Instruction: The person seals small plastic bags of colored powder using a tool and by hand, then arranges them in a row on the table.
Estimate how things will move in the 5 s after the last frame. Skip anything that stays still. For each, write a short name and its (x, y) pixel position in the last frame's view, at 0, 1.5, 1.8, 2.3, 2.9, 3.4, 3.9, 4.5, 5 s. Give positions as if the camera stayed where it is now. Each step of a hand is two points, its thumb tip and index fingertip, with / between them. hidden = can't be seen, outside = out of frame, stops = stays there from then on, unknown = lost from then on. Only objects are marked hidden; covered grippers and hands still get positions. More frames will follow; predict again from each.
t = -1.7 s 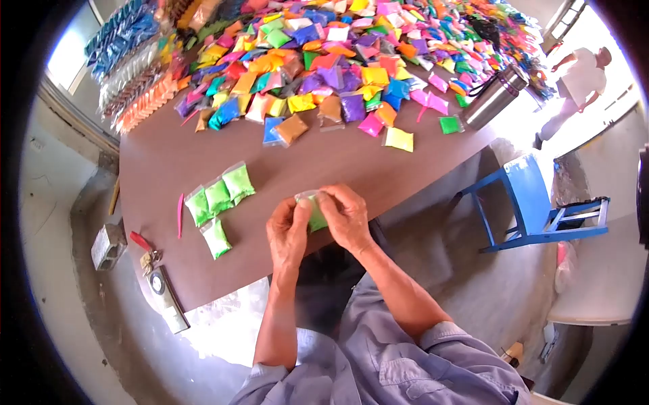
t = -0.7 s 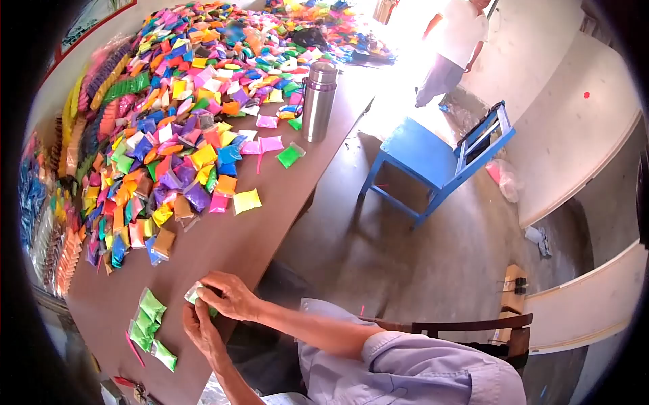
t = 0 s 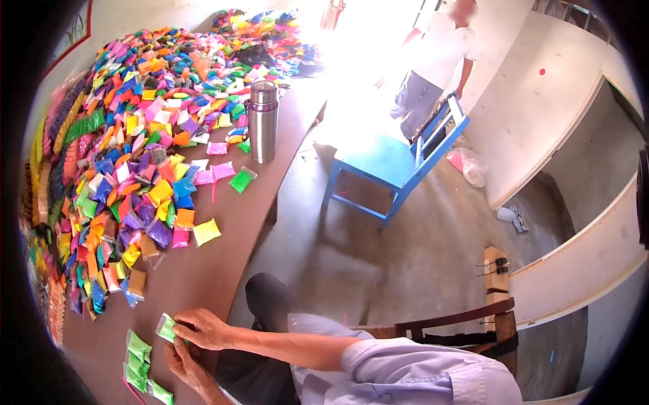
small bag of light green powder: (169, 329) (182, 338) (185, 339) (185, 338) (178, 332) stops
left hand: (174, 338)/(180, 334) (172, 339)/(177, 337) (173, 338)/(180, 337) (172, 339)/(177, 336) (181, 355)/(167, 352) (188, 369)/(181, 366) (197, 369)/(187, 367) (234, 360)/(208, 351) (141, 401)/(136, 398)
right hand: (176, 329)/(180, 326) (179, 329)/(183, 327) (179, 327)/(181, 325) (178, 325)/(178, 323) (180, 325)/(177, 314) (196, 358)/(174, 335) (215, 338)/(198, 333) (226, 338)/(206, 331) (203, 323)/(195, 319)

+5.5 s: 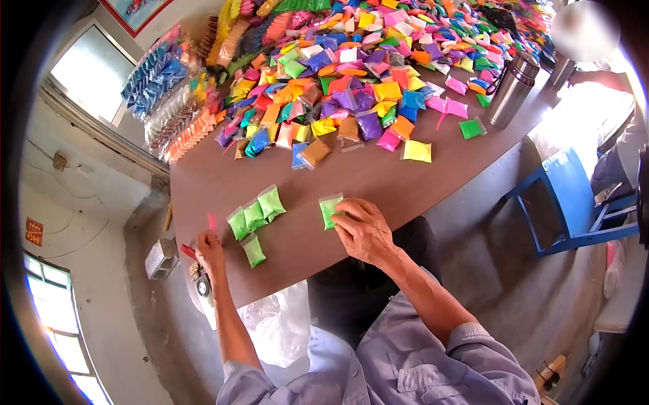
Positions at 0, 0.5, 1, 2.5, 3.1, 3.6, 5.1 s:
small bag of light green powder: (331, 211) (333, 231) stops
pink plastic tool: (212, 227) (325, 228) (321, 221) (335, 228) (314, 233) (325, 231) (323, 244)
left hand: (210, 233)/(212, 233) (320, 234)/(318, 230) (316, 222)/(312, 225) (327, 228)/(324, 232) (310, 235)/(307, 239) (318, 234)/(318, 237) (319, 251)/(315, 253)
right hand: (339, 227)/(337, 220) (346, 246)/(341, 238) (342, 248)/(341, 239) (344, 250)/(346, 240) (341, 246)/(342, 239) (345, 242)/(343, 236) (340, 230)/(337, 226)

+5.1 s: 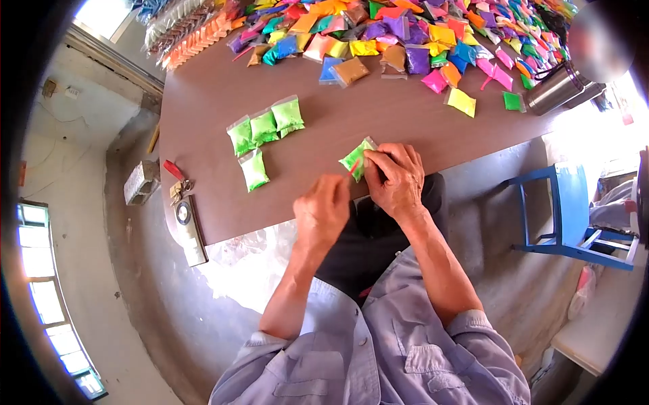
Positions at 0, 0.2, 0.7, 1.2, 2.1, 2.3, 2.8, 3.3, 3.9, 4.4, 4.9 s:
small bag of light green powder: (357, 159) (357, 159) (360, 160) (352, 159) (278, 160) stops
pink plastic tool: (350, 173) (328, 167) (282, 164) (219, 177) (215, 177) (216, 178) (215, 180) (215, 182) (220, 180) (216, 185) (217, 187)
left hand: (342, 181)/(338, 183) (326, 172)/(322, 175) (278, 172)/(277, 174) (215, 182)/(218, 187) (212, 183)/(217, 188) (211, 181)/(219, 189) (213, 184)/(216, 186) (219, 184)/(213, 179) (222, 189)/(215, 182) (218, 195)/(209, 186) (217, 191)/(212, 186)
right hand: (371, 161)/(370, 155) (370, 160)/(369, 155) (369, 160)/(368, 153) (346, 177)/(344, 157) (285, 176)/(275, 159) (321, 173)/(317, 154) (394, 171)/(397, 151) (392, 171)/(394, 150) (392, 169)/(390, 148) (425, 162)/(427, 143) (485, 246)/(460, 225)

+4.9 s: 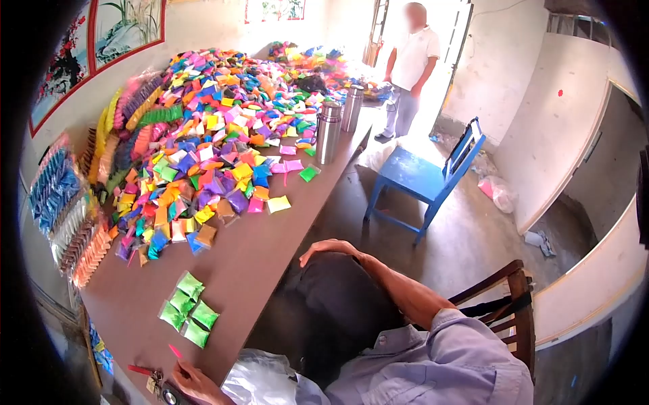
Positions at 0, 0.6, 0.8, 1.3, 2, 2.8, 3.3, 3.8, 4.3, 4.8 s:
left hand: (182, 359)/(176, 359) (177, 359)/(181, 361) (176, 358)/(181, 361) (175, 359)/(183, 363) (175, 351)/(173, 354) (177, 346)/(171, 351) (174, 358)/(180, 362) (171, 355)/(179, 360) stops
right hand: (335, 253)/(312, 258) (307, 266)/(291, 271) (305, 258)/(294, 265) (309, 251)/(306, 252) (267, 248)/(265, 246) (269, 249)/(266, 245) (270, 250)/(265, 249) (263, 243)/(260, 241) (261, 216)/(258, 211) (292, 156)/(277, 146)

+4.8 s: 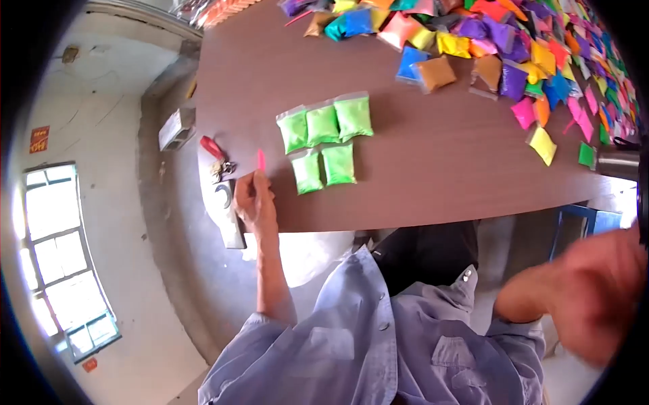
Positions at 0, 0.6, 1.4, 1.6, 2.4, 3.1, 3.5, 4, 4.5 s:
pink plastic tool: (261, 169) (262, 170) (260, 168) (260, 168) (261, 168) (261, 170) (261, 170) (263, 165) (275, 190)
small bag of light green powder: outside outside outside outside outside outside outside (397, 175) (387, 195)
left hand: (259, 171)/(262, 176) (257, 173)/(262, 179) (257, 170)/(261, 176) (257, 171)/(262, 177) (257, 170)/(261, 176) (257, 170)/(261, 178) (257, 171)/(261, 178) (258, 171)/(260, 175) (278, 203)/(272, 197)

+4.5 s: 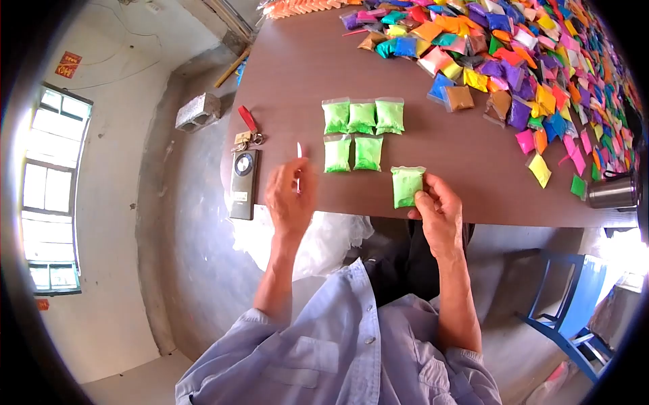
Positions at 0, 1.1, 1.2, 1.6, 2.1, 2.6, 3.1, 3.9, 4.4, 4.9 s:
small bag of light green powder: (407, 186) (399, 219) (401, 221) (412, 217) (413, 221) (403, 228) (398, 237) (398, 225) (419, 224) (405, 230)
left hand: (309, 168)/(306, 161) (396, 214)/(386, 223) (397, 215)/(386, 224) (406, 221)/(397, 229) (409, 231)/(396, 241) (398, 223)/(389, 235) (393, 222)/(386, 234) (395, 228)/(383, 231) (406, 235)/(400, 216) (398, 223)/(394, 220)
right hand: (420, 191)/(415, 175) (406, 217)/(404, 213) (406, 219)/(404, 214) (422, 214)/(415, 213) (419, 218)/(410, 227) (414, 222)/(406, 227) (407, 226)/(402, 225) (411, 224)/(413, 218) (424, 223)/(420, 214) (411, 227)/(406, 221)

